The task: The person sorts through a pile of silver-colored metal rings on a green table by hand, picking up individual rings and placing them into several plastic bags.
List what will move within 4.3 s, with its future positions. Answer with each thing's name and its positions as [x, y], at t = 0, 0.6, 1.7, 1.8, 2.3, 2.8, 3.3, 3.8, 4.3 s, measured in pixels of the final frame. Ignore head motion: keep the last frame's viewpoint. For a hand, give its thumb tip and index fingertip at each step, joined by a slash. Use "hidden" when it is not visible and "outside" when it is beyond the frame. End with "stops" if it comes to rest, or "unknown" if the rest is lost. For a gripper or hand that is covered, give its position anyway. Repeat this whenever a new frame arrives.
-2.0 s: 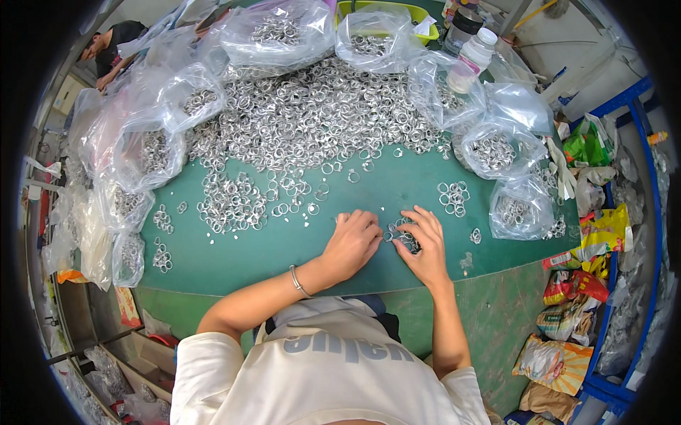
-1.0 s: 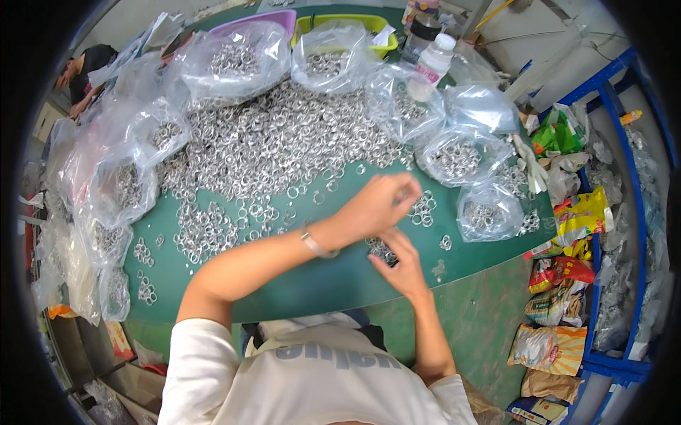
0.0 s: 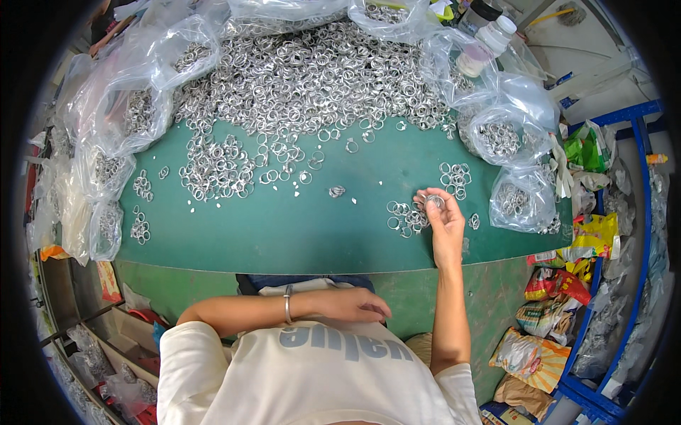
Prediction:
handful of silver rings: [408, 218] [408, 218] [407, 216] [403, 218] [382, 240] [357, 282] [343, 287] [306, 299] [306, 241]
left hand: [380, 320]/[388, 318] [413, 215]/[418, 199] [399, 248]/[404, 250] [381, 280]/[388, 283] [371, 253]/[398, 271] [373, 286]/[389, 276] [354, 271]/[362, 284] [315, 278]/[326, 291] [294, 213]/[319, 200]
right hand: [429, 201]/[427, 189] [427, 202]/[420, 197] [406, 220]/[409, 197] [418, 214]/[419, 191] [374, 252]/[374, 232] [352, 292]/[352, 279] [337, 197]/[341, 181] [505, 146]/[511, 136] [372, 206]/[344, 191]

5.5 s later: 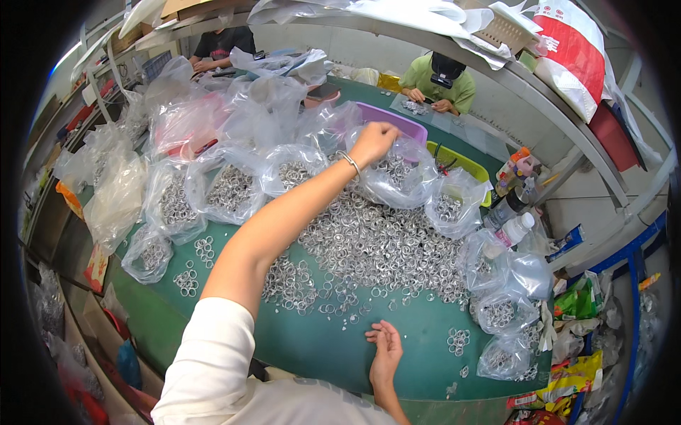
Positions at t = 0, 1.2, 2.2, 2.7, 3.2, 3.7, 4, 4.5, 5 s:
small bunch of silver rings: [186, 280] [186, 280] [186, 280] [186, 280] [186, 280] [202, 274] [196, 291] [189, 299] [187, 320]
large clear plastic bag of rings: [394, 172] [392, 159] [386, 165] stops
left hand: [399, 133]/[400, 137] [364, 106]/[368, 106] [324, 281]/[331, 259] [292, 310]/[290, 281] [285, 320]/[287, 297] [217, 289]/[206, 267] [199, 298]/[185, 286] [182, 314]/[175, 303] [183, 320]/[181, 306]
right hand: [382, 332]/[381, 322] [445, 159]/[446, 159] [380, 272]/[387, 255] [341, 306]/[348, 280] [354, 314]/[348, 298] [247, 306]/[240, 293] [207, 290]/[206, 271] [199, 288]/[198, 277] [190, 308]/[186, 308]

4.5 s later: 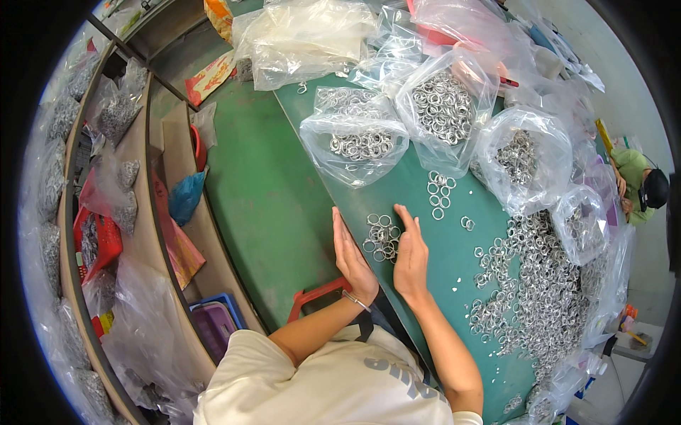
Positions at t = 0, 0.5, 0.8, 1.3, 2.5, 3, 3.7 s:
small bunch of silver rings: [382, 238] [362, 263] [385, 265] [362, 137] hidden hidden hidden
medium clear plastic bag of rings: [444, 108] [444, 108] [444, 108] [444, 108] [450, 106] [442, 106] [427, 102]
left hand: [343, 238]/[336, 211] [345, 249]/[346, 225] [375, 242]/[387, 233] [345, 115]/[350, 110] [439, 80]/[438, 73] [418, 99]/[423, 88] [401, 83]/[407, 80]
right hand: [402, 231]/[398, 208] [381, 255]/[358, 236] [413, 261]/[395, 232] [444, 263]/[460, 244] [441, 259]/[444, 245] [443, 242]/[445, 230] unknown

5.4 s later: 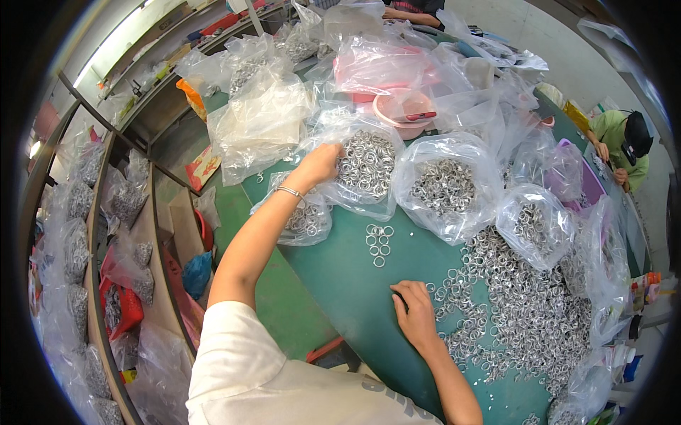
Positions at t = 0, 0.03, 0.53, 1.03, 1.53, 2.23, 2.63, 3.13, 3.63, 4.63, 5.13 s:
small bunch of large silver rings: [378, 242] [378, 242] [378, 242] [378, 242] [378, 242] [353, 320] [341, 355] [336, 152] hidden hidden hidden
loose heap of silver rings: [466, 329] [466, 329] [466, 329] [466, 329] [466, 329] [466, 329] [466, 329] [466, 329] [466, 329] [486, 351] [479, 358]
left hand: [333, 171]/[340, 156] [333, 171]/[340, 156] [371, 206]/[386, 199] [511, 231]/[533, 221] [356, 254]/[362, 240] [349, 327]/[365, 350] [353, 345]/[353, 356] [333, 141]/[340, 140] [445, 302]/[465, 291] [486, 339]/[509, 323] [453, 371]/[484, 359]

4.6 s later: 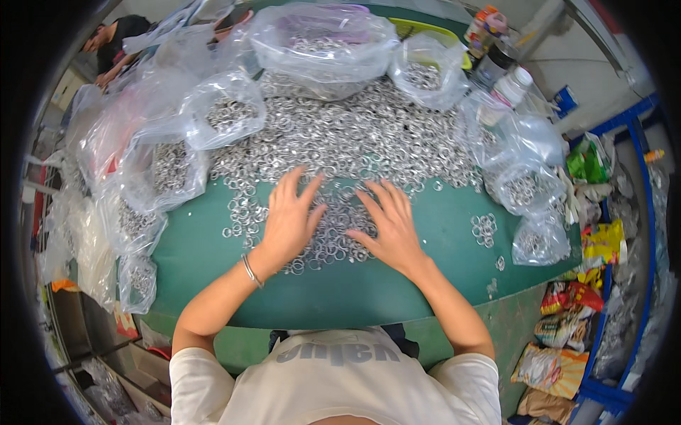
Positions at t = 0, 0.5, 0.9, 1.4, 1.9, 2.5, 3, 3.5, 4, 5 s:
small bunch of silver rings: [484, 228] [484, 228] [464, 237] [434, 269] [404, 329] [269, 306] [128, 220] hidden hidden hidden
loose heap of silver rings: [332, 225] [338, 234] [327, 235] [327, 235] [327, 235] [327, 235] [327, 235] [339, 232] [319, 238] [297, 239]
left hand: [323, 216]/[324, 184] [334, 265]/[343, 231] [358, 290]/[369, 266] [408, 325]/[420, 332] [410, 311]/[429, 312] [268, 279]/[279, 282] [139, 214]/[134, 201] [323, 273]/[326, 243] [296, 237]/[291, 212] [298, 276]/[300, 252]
right hand: [350, 237]/[359, 198] [404, 245]/[422, 216] [451, 242]/[459, 225] [416, 282]/[415, 263] [397, 341]/[394, 328] [401, 298]/[394, 292] [386, 282]/[381, 271] [361, 262]/[355, 238] [336, 258]/[329, 233] [318, 230]/[317, 221]

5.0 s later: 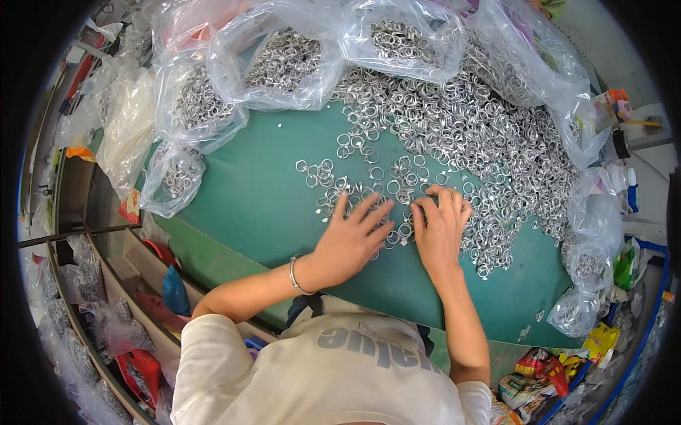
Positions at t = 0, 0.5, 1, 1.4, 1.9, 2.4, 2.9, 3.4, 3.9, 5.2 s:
loose heap of silver rings: [392, 207] [388, 207] [400, 210] [420, 212] stops
left hand: [375, 245]/[391, 223] [349, 229]/[373, 207] [362, 230]/[375, 217] [393, 223]/[405, 207] [398, 221]/[398, 217] outside [452, 257]/[474, 243] [429, 268]/[444, 261] [432, 265]/[447, 261] [372, 273]/[386, 255]
right hand: [421, 208]/[424, 199] [421, 211]/[428, 206] [445, 231]/[451, 229] [444, 281]/[451, 273] [437, 263]/[442, 250] [444, 260]/[450, 250] [483, 264]/[500, 248] [510, 272]/[513, 265] [494, 270]/[504, 259] [395, 283]/[399, 276]

